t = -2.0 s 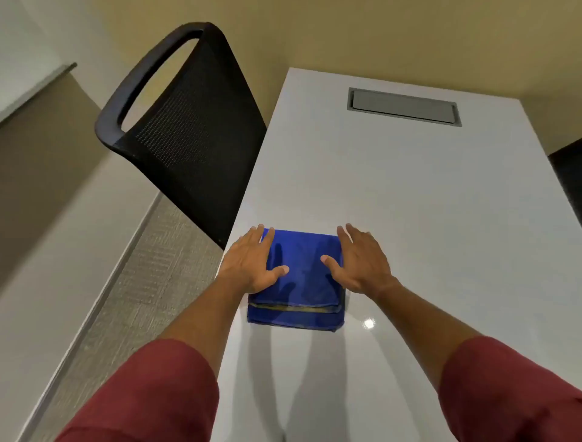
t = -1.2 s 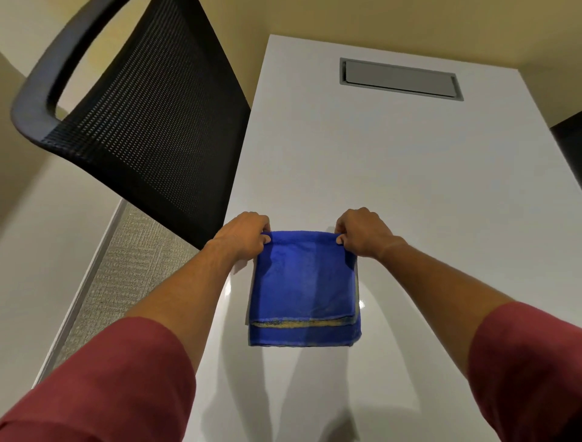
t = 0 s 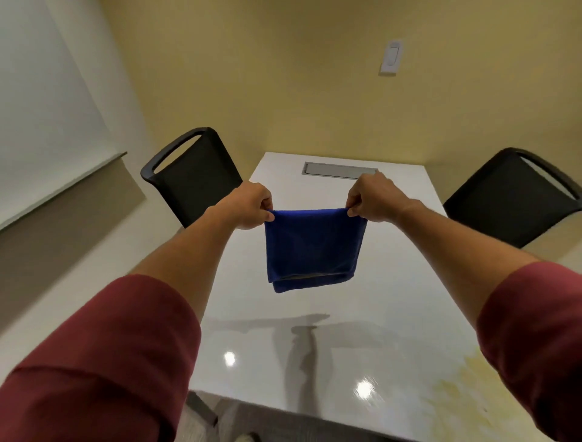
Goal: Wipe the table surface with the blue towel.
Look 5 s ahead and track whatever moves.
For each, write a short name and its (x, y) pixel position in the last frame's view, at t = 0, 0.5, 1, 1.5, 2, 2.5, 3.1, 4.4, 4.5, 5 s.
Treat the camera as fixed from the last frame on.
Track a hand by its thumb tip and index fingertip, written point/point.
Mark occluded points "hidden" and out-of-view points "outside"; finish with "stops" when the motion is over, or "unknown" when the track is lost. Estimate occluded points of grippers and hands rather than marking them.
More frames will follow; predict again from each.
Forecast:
folded blue towel: (314, 248) (400, 319) (501, 384) (556, 401) (503, 393) (484, 381) (484, 380) (489, 395) (484, 396) (455, 400)
left hand: (272, 216)/(271, 214) (351, 278)/(347, 273) (438, 329)/(432, 321) (476, 360)/(471, 357) (446, 348)/(444, 348) (418, 351)/(402, 325) (418, 355)/(402, 327) (410, 370)/(396, 340) (403, 375)/(390, 344) (393, 386)/(377, 354)
right hand: (354, 213)/(349, 211) (455, 286)/(449, 284) (557, 346)/(549, 343) outside (535, 350)/(521, 348) (442, 366)/(445, 335) (444, 357)/(452, 331) (444, 371)/(447, 343) (438, 376)/(436, 346) (411, 387)/(413, 353)

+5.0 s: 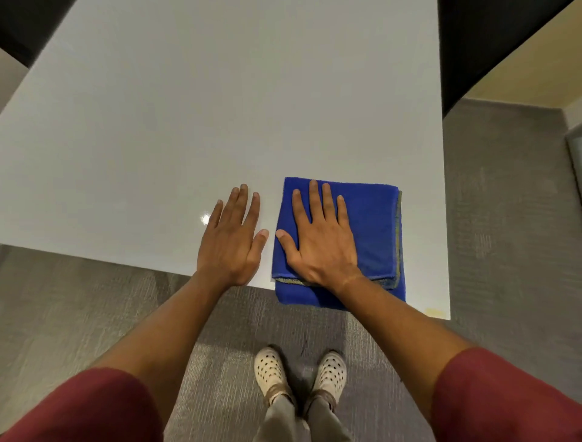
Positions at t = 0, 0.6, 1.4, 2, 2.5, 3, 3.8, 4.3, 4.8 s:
folded blue towel: (339, 242) (362, 272) (419, 290) (417, 295) (350, 278) (419, 290) (411, 290) (416, 290) (417, 291)
left hand: (263, 229)/(252, 194) (263, 231)/(251, 193) (265, 233)/(253, 194) (264, 233)/(252, 195) (263, 234)/(251, 196) (265, 235)/(253, 197) (266, 235)/(252, 198) (309, 225)/(296, 185) (330, 221)/(319, 182)
right hand: (281, 230)/(301, 190) (302, 279)/(323, 236) (400, 280)/(421, 255) (370, 301)/(396, 262) (300, 291)/(311, 252) (392, 305)/(400, 266) (371, 309)/(382, 263) (426, 280)/(468, 301) (400, 286)/(436, 294)

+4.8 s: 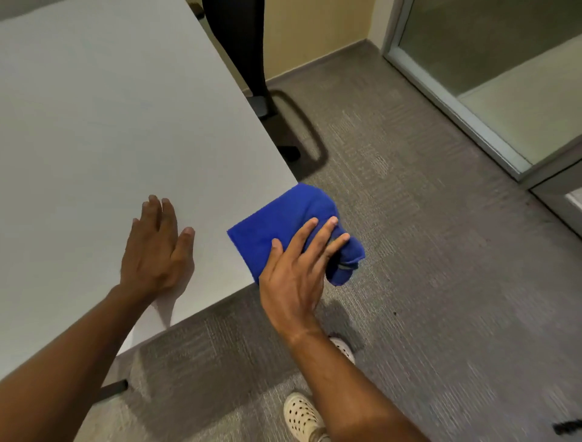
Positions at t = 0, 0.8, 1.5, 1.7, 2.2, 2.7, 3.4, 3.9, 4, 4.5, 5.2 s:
folded blue towel: (296, 235) (311, 221) (294, 210) (279, 187) (255, 137) (276, 177) (251, 128) (257, 148) (251, 138) (250, 140) (247, 132)
left hand: (188, 228)/(164, 202) (191, 229)/(167, 203) (184, 202)/(161, 178) (176, 187)/(146, 164) (161, 174)/(130, 154) (161, 176)/(131, 156) (160, 175)/(130, 156) (163, 177)/(133, 160) stops
right hand: (279, 241)/(314, 227) (311, 213)/(339, 208) (281, 187)/(307, 166) (268, 163)/(290, 145) (243, 113)/(259, 109) (266, 155)/(279, 137) (241, 110)/(254, 100) (248, 132)/(264, 113) (243, 125)/(260, 106) (237, 126)/(257, 108) (236, 124)/(257, 108)

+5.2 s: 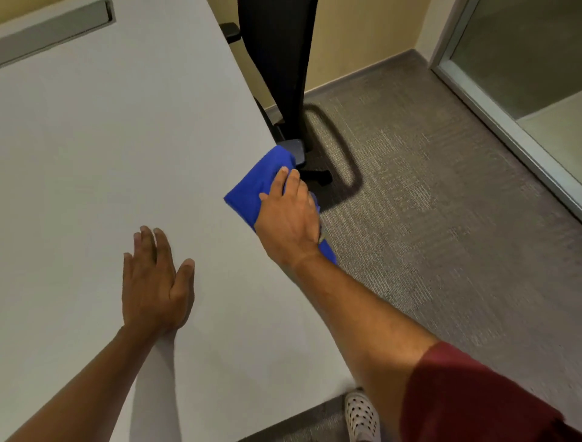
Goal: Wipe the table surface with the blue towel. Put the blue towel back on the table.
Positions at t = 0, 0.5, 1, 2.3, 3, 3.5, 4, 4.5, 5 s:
folded blue towel: (280, 205) (299, 268) (196, 269) (205, 389) (205, 382) (185, 396) outside outside hidden
left hand: (186, 261)/(157, 234) (151, 270)/(124, 240) (80, 354)/(50, 321) (155, 424)/(122, 367) outside outside outside outside unknown
right hand: (268, 198)/(293, 176) (271, 266)/(292, 226) (146, 299)/(152, 254) outside/(147, 387) (290, 438)/(259, 409) outside/(257, 415) (166, 418)/(166, 380) outside unknown

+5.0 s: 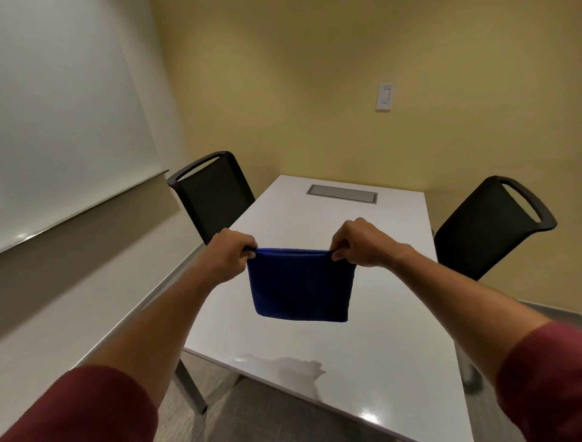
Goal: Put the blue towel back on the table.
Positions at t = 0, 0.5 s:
folded blue towel: (300, 284) (238, 256)
left hand: (251, 253)/(257, 252) (198, 227)/(203, 229)
right hand: (336, 256)/(332, 254) (268, 233)/(266, 232)

